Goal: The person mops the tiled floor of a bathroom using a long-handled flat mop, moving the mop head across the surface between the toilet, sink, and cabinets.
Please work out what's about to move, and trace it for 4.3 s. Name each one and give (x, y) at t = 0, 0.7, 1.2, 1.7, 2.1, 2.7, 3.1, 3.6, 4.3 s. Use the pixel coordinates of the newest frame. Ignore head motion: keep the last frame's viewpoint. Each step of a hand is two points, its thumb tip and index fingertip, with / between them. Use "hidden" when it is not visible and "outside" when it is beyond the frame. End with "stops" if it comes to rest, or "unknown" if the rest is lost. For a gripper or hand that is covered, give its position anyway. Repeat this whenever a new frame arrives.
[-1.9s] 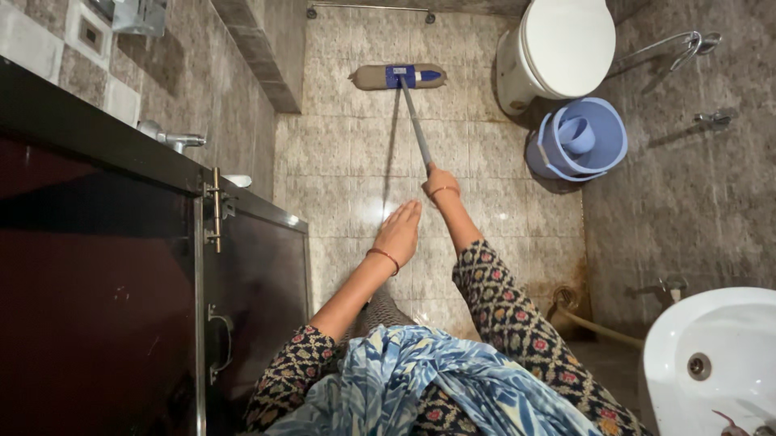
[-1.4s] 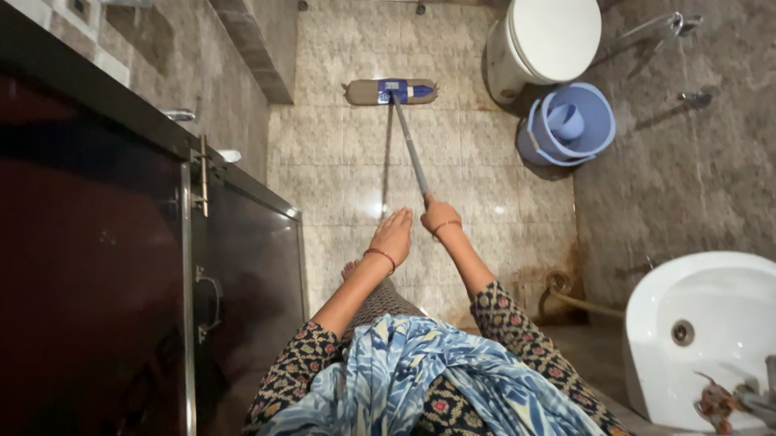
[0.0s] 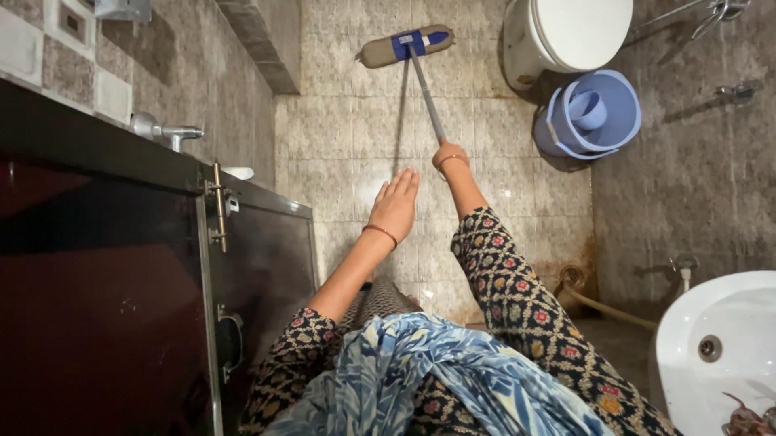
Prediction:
long-handled flat mop with blue and brown head: (421, 75) (410, 149) (412, 144) (424, 83) (427, 114) (426, 164) (439, 102) (441, 70) (392, 150)
left hand: (407, 199)/(414, 174) (423, 245)/(427, 224) (417, 244)/(423, 227) (406, 214)/(415, 190) (412, 230)/(421, 207) (437, 275)/(445, 256) (427, 223)/(437, 203) (393, 206)/(402, 181) (411, 256)/(416, 239)
right hand: (442, 150)/(443, 136) (424, 248)/(435, 230) (419, 243)/(431, 228) (443, 164)/(445, 155) (447, 215)/(454, 196) (440, 273)/(444, 252) (446, 186)/(454, 169) (447, 159)/(455, 135) (419, 259)/(425, 230)

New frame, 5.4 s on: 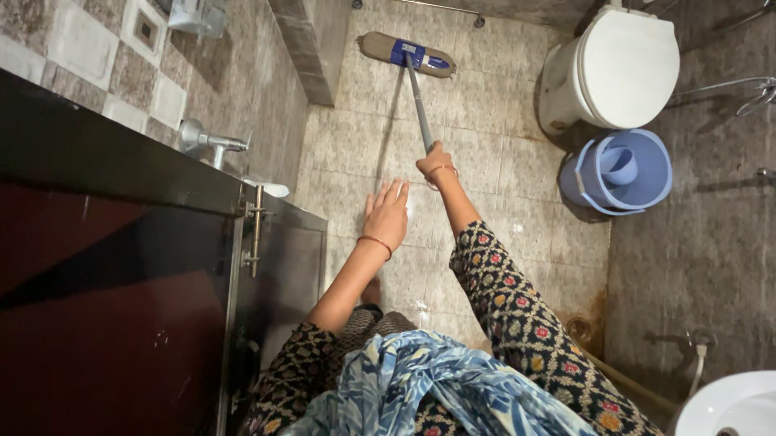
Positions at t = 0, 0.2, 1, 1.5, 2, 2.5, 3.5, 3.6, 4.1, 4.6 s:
long-handled flat mop with blue and brown head: (415, 82) (415, 92) (402, 195) (402, 170) (404, 130) (412, 139) (421, 189) (421, 177) (425, 131) (424, 193)
left hand: (402, 211)/(405, 187) (412, 216)/(411, 200) (409, 268)/(414, 275) (401, 251)/(403, 257) (415, 215)/(410, 195) (415, 235)/(420, 217) (430, 276)/(431, 266) (433, 260)/(432, 252) (431, 209)/(430, 203) (440, 271)/(439, 265)
right hand: (424, 161)/(433, 148) (437, 181)/(437, 167) (408, 324)/(409, 298) (418, 319)/(417, 296) (434, 238)/(434, 216) (427, 253)/(424, 223) (427, 260)/(425, 249) (431, 247)/(428, 237) (434, 205)/(431, 195) (436, 264)/(435, 245)

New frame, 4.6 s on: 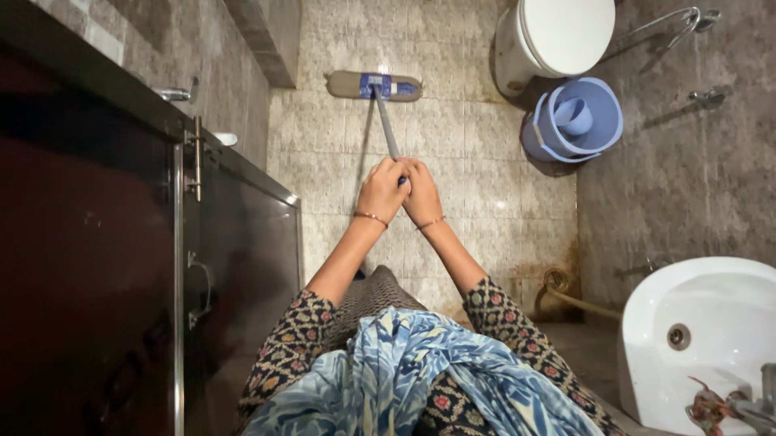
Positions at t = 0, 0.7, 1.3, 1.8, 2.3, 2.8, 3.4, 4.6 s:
long-handled flat mop with blue and brown head: (382, 110) (388, 147) (384, 79) (387, 63) (389, 118) (395, 133) (395, 70) (401, 157)
left hand: (405, 181)/(403, 175) (413, 215)/(411, 204) (405, 161)/(402, 153) (397, 143)/(397, 137) (406, 207)/(405, 182) (402, 227)/(412, 204) (393, 182)/(401, 160) (415, 235)/(421, 221)
right hand: (402, 180)/(399, 161) (407, 207)/(406, 188) (402, 157)/(397, 141) (394, 143)/(389, 134) (413, 191)/(410, 172) (413, 206)/(416, 194) (409, 156)/(411, 139) (415, 237)/(418, 224)

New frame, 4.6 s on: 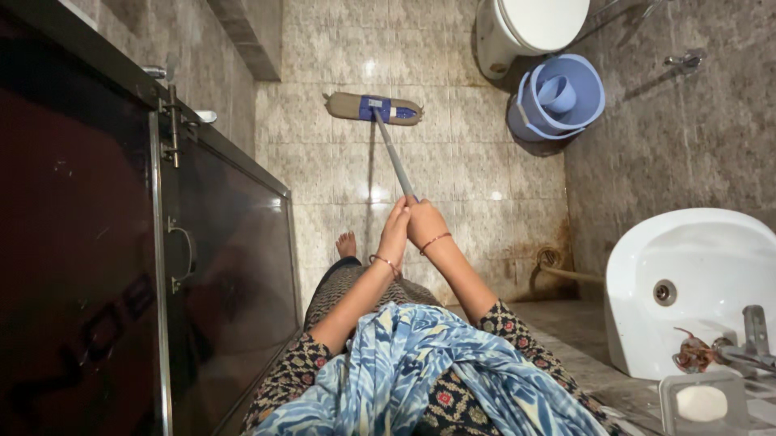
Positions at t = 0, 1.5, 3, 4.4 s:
long-handled flat mop with blue and brown head: (386, 134) (395, 77) (411, 23) (415, 117)
left hand: (406, 210)/(411, 197) (406, 184)/(407, 179) (394, 133)/(398, 130) (411, 224)/(417, 207)
right hand: (407, 212)/(409, 200) (424, 181)/(420, 162) (434, 92)/(434, 85) (416, 215)/(425, 200)

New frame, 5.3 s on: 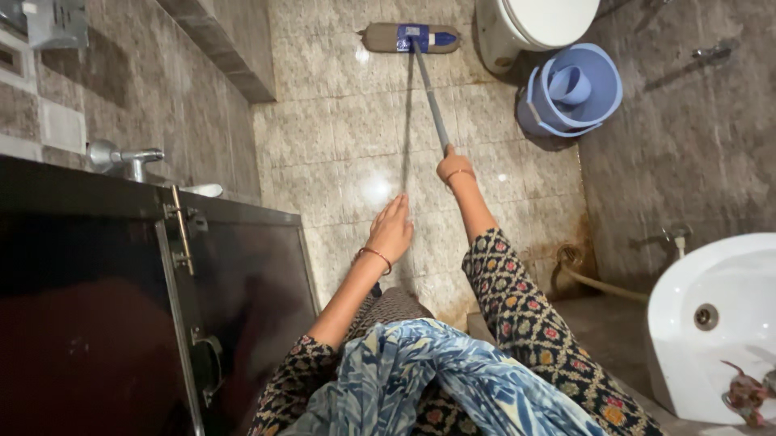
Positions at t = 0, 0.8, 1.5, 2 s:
long-handled flat mop with blue and brown head: (423, 70) (430, 200) (442, 95) (445, 95)
left hand: (409, 224)/(402, 195) (443, 315)/(454, 295) (435, 230)/(436, 204) (422, 247)/(420, 222)
right hand: (447, 158)/(449, 147) (448, 309)/(457, 292) (449, 180)/(454, 171) (460, 195)/(463, 180)

